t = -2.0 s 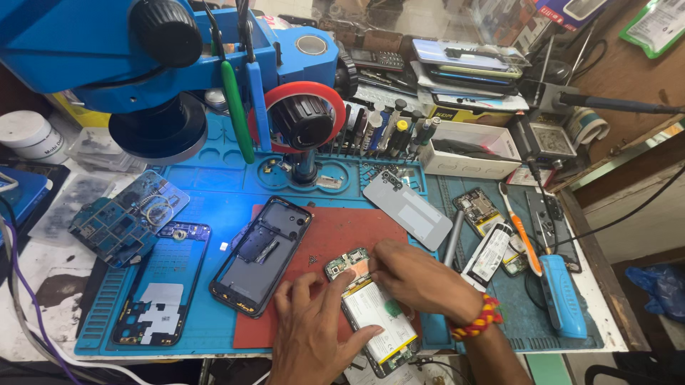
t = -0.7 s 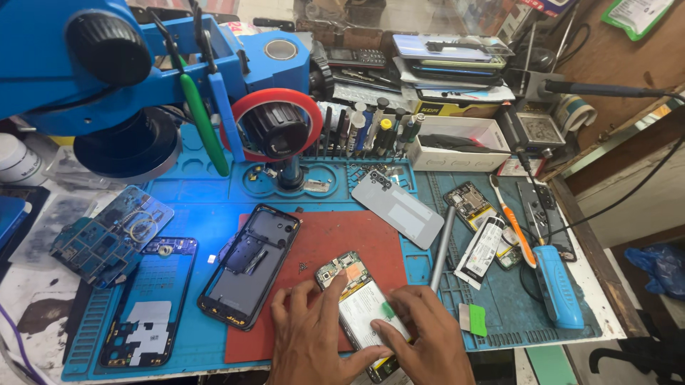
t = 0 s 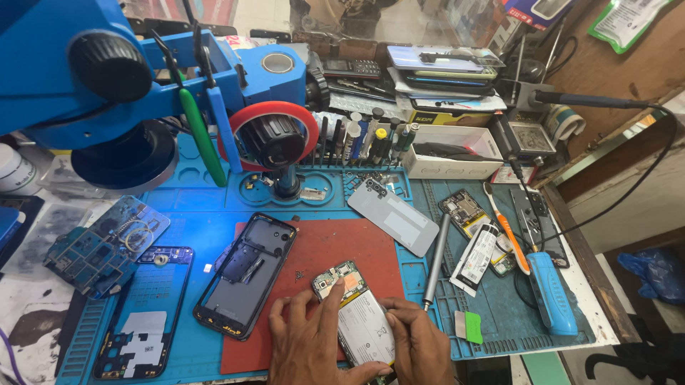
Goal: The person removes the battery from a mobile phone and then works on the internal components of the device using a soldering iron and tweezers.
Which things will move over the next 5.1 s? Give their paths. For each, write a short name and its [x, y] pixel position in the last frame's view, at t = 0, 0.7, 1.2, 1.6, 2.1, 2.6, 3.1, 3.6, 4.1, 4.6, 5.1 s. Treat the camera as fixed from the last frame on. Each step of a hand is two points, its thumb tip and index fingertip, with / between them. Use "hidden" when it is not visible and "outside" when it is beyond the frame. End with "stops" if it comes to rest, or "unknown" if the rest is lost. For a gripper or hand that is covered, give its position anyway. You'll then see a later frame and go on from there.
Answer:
white phone battery: [366, 329] [407, 275] [400, 258] stops
left hand: [384, 371]/[338, 281] [340, 322]/[325, 281] [334, 312]/[332, 298] [331, 311]/[333, 287] [324, 313]/[326, 287] [321, 312]/[324, 283] [322, 310]/[326, 280] [324, 311]/[326, 284] [388, 371]/[398, 345] [399, 373]/[402, 348] [400, 365]/[396, 360]
right hand: [391, 316]/[394, 314] [439, 259]/[434, 258] [369, 302]/[370, 291] [352, 305]/[354, 296] [355, 294]/[358, 292] [344, 311]/[342, 303] [343, 301]/[350, 295] [394, 335]/[400, 329] [417, 366]/[430, 348] [405, 369]/[415, 349] [413, 351]/[413, 346]

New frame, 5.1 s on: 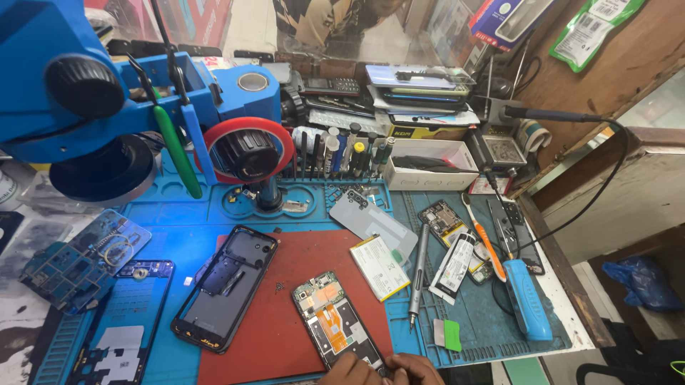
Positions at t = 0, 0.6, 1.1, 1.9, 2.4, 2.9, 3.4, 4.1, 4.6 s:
phone chassis with circuit board: [338, 329] [337, 328] [342, 335] [336, 347] [329, 339] [335, 329] [331, 338] [353, 346] [424, 315]
green-backed display panel with orange flex cable: hidden hidden hidden hidden hidden hidden hidden [332, 355] [317, 350]
left hand: [382, 371]/[378, 366] [372, 377]/[377, 352] [317, 339]/[311, 309] [301, 346]/[325, 320] [330, 378]/[318, 315] [336, 361]/[324, 305] [339, 371]/[340, 316] [340, 377]/[341, 322] [314, 376]/[305, 316]
right hand: [398, 358]/[397, 352] [385, 375]/[396, 354] [382, 370]/[380, 350] [396, 368]/[373, 356] [356, 384]/[358, 377] [359, 376]/[360, 359] [360, 377]/[359, 361] outside/[379, 358] [460, 379]/[446, 331]

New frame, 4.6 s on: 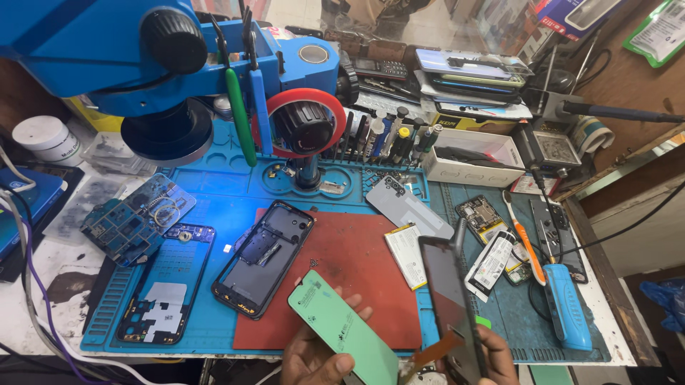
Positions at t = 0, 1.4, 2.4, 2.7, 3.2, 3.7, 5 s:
phone chassis with circuit board: [452, 310] [371, 299] [369, 299] [377, 326] [372, 330] stops
green-backed display panel with orange flex cable: [345, 329] [226, 263] [232, 265] stops
blue soldering-iron-like tool with thin metal tip: [567, 306] [567, 306] [578, 349] [494, 366] [422, 338] [419, 337] [427, 333]
left hand: [344, 352]/[335, 296] [185, 249]/[188, 244] [369, 338]/[353, 251] [380, 370]/[353, 272] [350, 372]/[298, 281] [349, 370]/[294, 277] [347, 369]/[301, 280]
right hand: [485, 378]/[473, 330] [434, 310]/[444, 273] [570, 346]/[581, 317] [491, 381]/[489, 331] [397, 353]/[384, 302] [398, 349]/[390, 297] [408, 346]/[400, 295]

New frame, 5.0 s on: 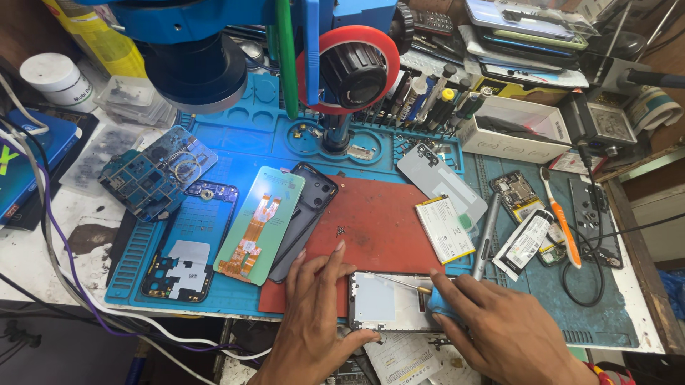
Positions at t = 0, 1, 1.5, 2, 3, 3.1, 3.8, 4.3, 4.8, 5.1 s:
blue soldering-iron-like tool with thin metal tip: [469, 312] [475, 311] [486, 302] [473, 330] [453, 321] [453, 321] outside outside outside outside
left hand: [377, 340]/[335, 247] [376, 339]/[336, 245] [377, 340]/[337, 244] [375, 343]/[342, 254] [372, 344]/[334, 249] [372, 344]/[333, 249] [332, 376]/[325, 367] outside/[334, 379] [262, 366]/[257, 366] [323, 352]/[313, 309]
right hand: [443, 322]/[437, 271] [451, 321]/[444, 271] [460, 310]/[452, 260] [451, 343]/[438, 289] [430, 332]/[418, 275] [433, 333]/[420, 276] outside unknown

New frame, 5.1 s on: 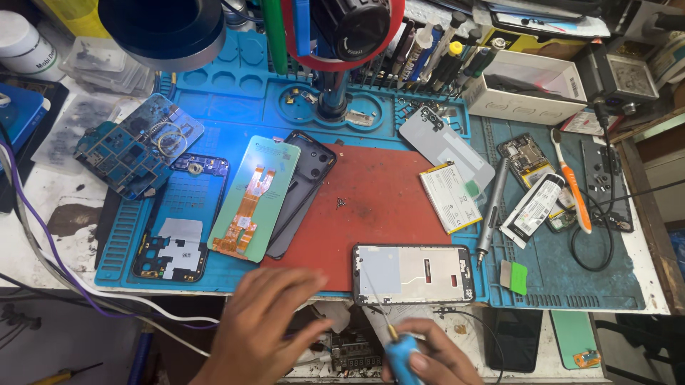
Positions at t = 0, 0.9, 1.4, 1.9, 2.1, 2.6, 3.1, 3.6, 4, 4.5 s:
phone chassis with circuit board: [413, 275] [412, 277] [413, 277] [416, 275] [416, 275] [420, 291] [418, 291] [405, 260] stops
blue soldering-iron-like tool with thin metal tip: [408, 366] [387, 358] [388, 360] [391, 363] [391, 364] [386, 373] [420, 378] [398, 375] [398, 376] [405, 381]
left hand: [325, 328]/[312, 286] [363, 314]/[336, 231] [365, 317]/[340, 233] [366, 317]/[339, 236] [367, 316]/[339, 239] [359, 306]/[341, 236] [372, 318]/[372, 230] [368, 308]/[340, 229] stops
right hand: [416, 354]/[395, 326] [397, 339]/[380, 305] [397, 339]/[379, 307] [397, 339]/[378, 308] [397, 342]/[379, 309] [395, 359]/[377, 324] [431, 368]/[411, 331] [406, 362]/[385, 329] stops

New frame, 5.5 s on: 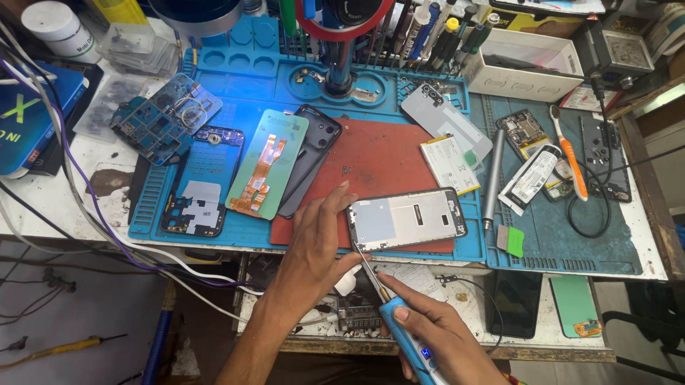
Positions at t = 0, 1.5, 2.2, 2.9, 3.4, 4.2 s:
blue soldering-iron-like tool with thin metal tip: [413, 342] [463, 331] [466, 267] [469, 265] [446, 335] [490, 301]
left hand: [363, 259]/[342, 183] [368, 262]/[341, 185] [370, 260]/[347, 191] [372, 260]/[346, 193] stops
right hand: [395, 311]/[380, 274] [429, 307]/[405, 268] [443, 281]/[417, 235] [445, 277]/[419, 233] [419, 306]/[408, 320] [442, 287]/[441, 287]

